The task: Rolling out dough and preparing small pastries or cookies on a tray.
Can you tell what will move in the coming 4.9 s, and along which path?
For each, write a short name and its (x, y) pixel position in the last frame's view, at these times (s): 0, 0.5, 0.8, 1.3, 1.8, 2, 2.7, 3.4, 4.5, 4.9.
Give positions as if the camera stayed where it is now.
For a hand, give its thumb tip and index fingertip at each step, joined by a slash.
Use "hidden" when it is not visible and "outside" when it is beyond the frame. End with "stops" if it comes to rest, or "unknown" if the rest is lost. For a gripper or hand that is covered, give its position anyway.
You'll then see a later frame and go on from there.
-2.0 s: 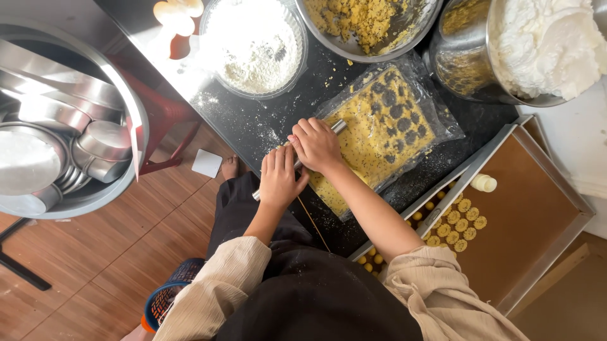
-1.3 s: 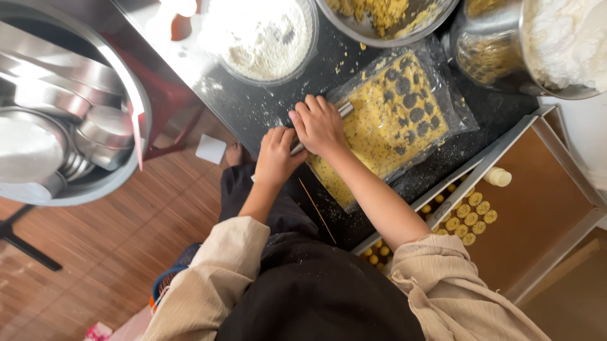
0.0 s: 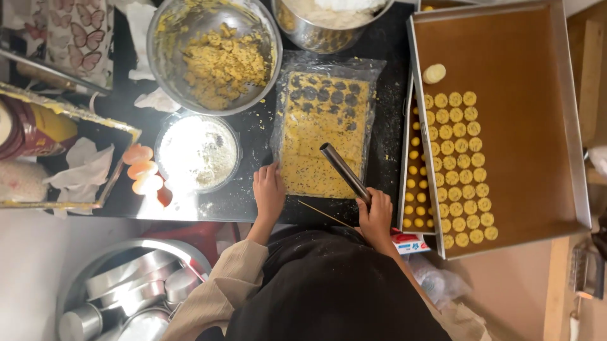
steel rolling pin: (348, 176) (347, 174) (346, 170) (345, 163) (338, 162) (337, 162) (334, 161) (335, 160) (327, 162) (327, 163)
left hand: (279, 170)/(278, 163) (279, 157)/(275, 157) (276, 156)/(270, 153) (263, 168)/(269, 170) (271, 181)/(265, 179) (273, 179)/(266, 174) (275, 174)/(270, 168) (270, 171)/(267, 169) (272, 182)/(267, 174) (273, 179)/(267, 173)
right hand: (358, 199)/(366, 190) (353, 199)/(362, 191) (352, 196)/(362, 189) (352, 190)/(362, 181) (346, 186)/(356, 177) (346, 186)/(355, 177) (345, 185)/(354, 176) (344, 185)/(353, 175) stops

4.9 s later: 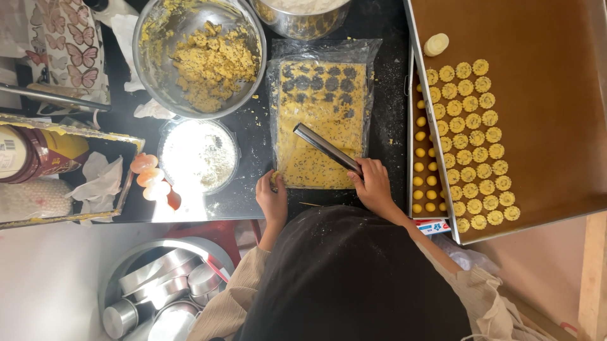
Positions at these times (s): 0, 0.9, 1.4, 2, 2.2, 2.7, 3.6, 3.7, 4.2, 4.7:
steel rolling pin: (331, 152) (333, 150) (334, 150) (375, 160) (367, 161) (371, 159) (379, 160) (376, 158) (371, 162) (315, 185)
clear plastic cover sheet: (322, 117) (322, 117) (322, 117) (322, 117) (322, 117) (322, 117) (322, 117) (326, 121) (322, 133) (320, 125)
left hand: (280, 176)/(274, 171) (271, 179)/(267, 174) (203, 97)/(173, 78) (288, 184)/(283, 184) (280, 179)/(279, 179) (280, 189)/(281, 188) (282, 150)/(278, 144) (290, 110)/(291, 98) (293, 62)/(292, 54) (293, 115)/(297, 98)
right hand: (348, 173)/(356, 161) (349, 172)/(357, 160) (350, 174)/(358, 161) (369, 187)/(381, 188) (366, 189)/(376, 190) (381, 184)/(385, 188) (386, 184)/(392, 189) (385, 183)/(393, 189) (378, 178)/(385, 172) (341, 191)/(342, 178)

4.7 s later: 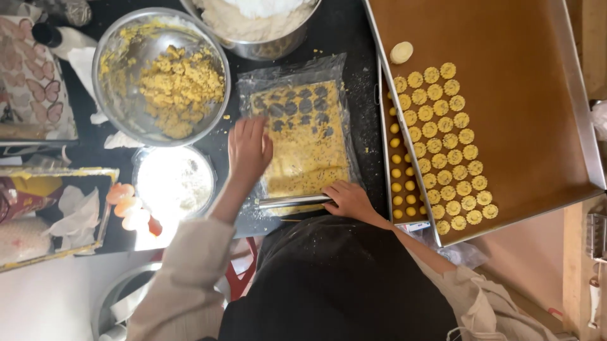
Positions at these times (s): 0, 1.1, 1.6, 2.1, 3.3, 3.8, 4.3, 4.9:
steel rolling pin: (298, 200) (309, 195) (310, 184) (308, 196) (302, 178) (305, 177) (304, 164) (306, 166)
left hand: (265, 136)/(267, 119) (293, 188)/(283, 168) (295, 170)/(280, 148) (292, 200)/(278, 182) (300, 157)/(291, 136) (286, 175)/(267, 159) (292, 151)/(278, 130) (288, 145)/(273, 123)
right hand: (325, 203)/(324, 190) (322, 178)/(322, 157) (317, 160)/(328, 138) (328, 188)/(339, 168) (315, 154)/(320, 132) (322, 172)/(328, 151) (305, 149)/(309, 128) (303, 146)/(307, 122)

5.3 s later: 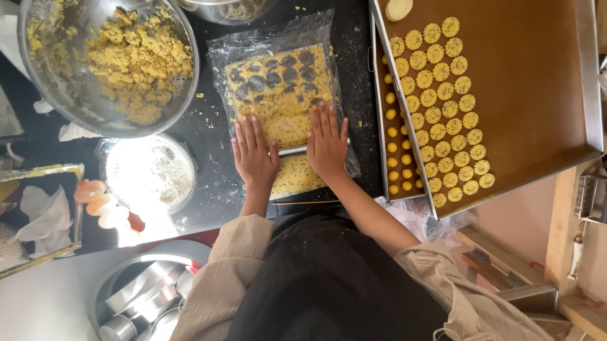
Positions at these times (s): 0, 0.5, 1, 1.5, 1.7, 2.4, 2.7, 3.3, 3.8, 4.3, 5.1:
steel rolling pin: (297, 150) (299, 152) (297, 149) (297, 149) (296, 150) (295, 133) (295, 150) (297, 164) (308, 162) stops
clear plastic cover sheet: (284, 105) (284, 105) (284, 105) (284, 105) (284, 105) (284, 105) (284, 105) (284, 105) (284, 94) (310, 173) (315, 184)
left hand: (270, 137)/(251, 116) (277, 125)/(257, 101) (274, 124)/(248, 99) (260, 142)/(241, 122) (266, 128)/(249, 104) (275, 104)/(249, 78) (266, 145)/(248, 122) (259, 144)/(241, 123) (243, 102)/(220, 87) (288, 178)/(286, 174) (270, 151)/(262, 129)
right hand: (310, 130)/(315, 104) (298, 120)/(299, 95) (300, 117)/(307, 88) (314, 126)/(325, 100) (306, 121)/(317, 92) (304, 96)/(317, 65) (315, 134)/(322, 106) (324, 153)/(326, 137) (322, 76)/(325, 80) (352, 184)/(353, 181) (330, 123)/(327, 103)

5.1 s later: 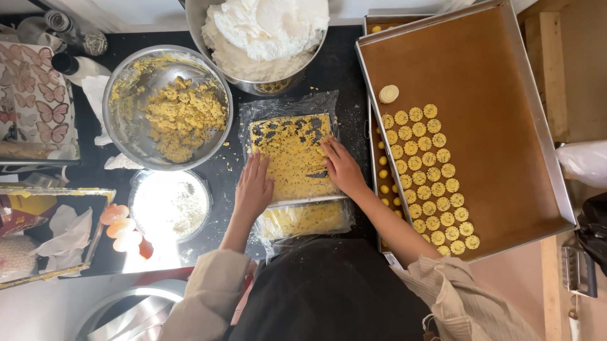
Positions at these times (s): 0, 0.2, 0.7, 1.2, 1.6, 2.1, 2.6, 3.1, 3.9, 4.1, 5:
left hand: (271, 178)/(267, 160) (275, 171)/(261, 150) (288, 164)/(277, 141) (298, 147)/(297, 126) (297, 141)/(294, 121) (280, 137)/(272, 116) (277, 135)/(269, 115) (284, 131)/(275, 112) (267, 143)/(248, 127) (272, 139)/(246, 124) (271, 121)/(260, 104)
right hand: (323, 160)/(321, 144) (323, 160)/(318, 146) (321, 184)/(324, 158) (311, 129)/(315, 118) (299, 130)/(300, 112) (295, 139)/(295, 117) (294, 145)/(289, 126) (277, 137)/(282, 113) (249, 128)/(239, 108) (249, 124)/(239, 105) (268, 123)/(262, 103)

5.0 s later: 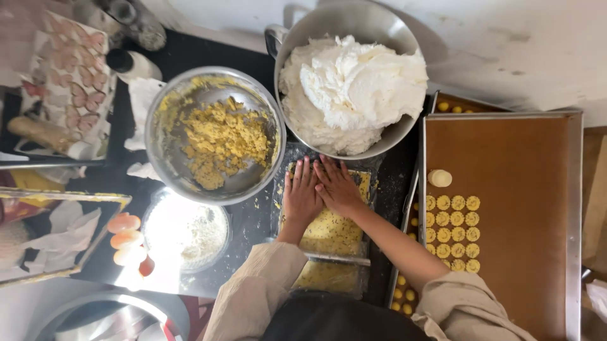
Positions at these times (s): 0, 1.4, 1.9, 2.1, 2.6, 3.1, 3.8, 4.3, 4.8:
handful of yellow dough: hidden (230, 152) (235, 162) (241, 161) (235, 160) (274, 179) hidden hidden hidden
left hand: (319, 185)/(313, 163) (319, 175)/(307, 151) (318, 175)/(304, 151) (318, 174)/(305, 151) (318, 174)/(305, 150) (323, 176)/(311, 153) (323, 175)/(313, 151) (320, 172)/(312, 151) (319, 172)/(312, 154)
right hand: (316, 188)/(316, 163) (238, 155)/(234, 145) (221, 152)/(222, 155) (222, 158)/(224, 152) (218, 135)/(221, 155) (268, 153)/(278, 179) (340, 197)/(346, 174) (317, 189)/(309, 166) (332, 191)/(319, 170)

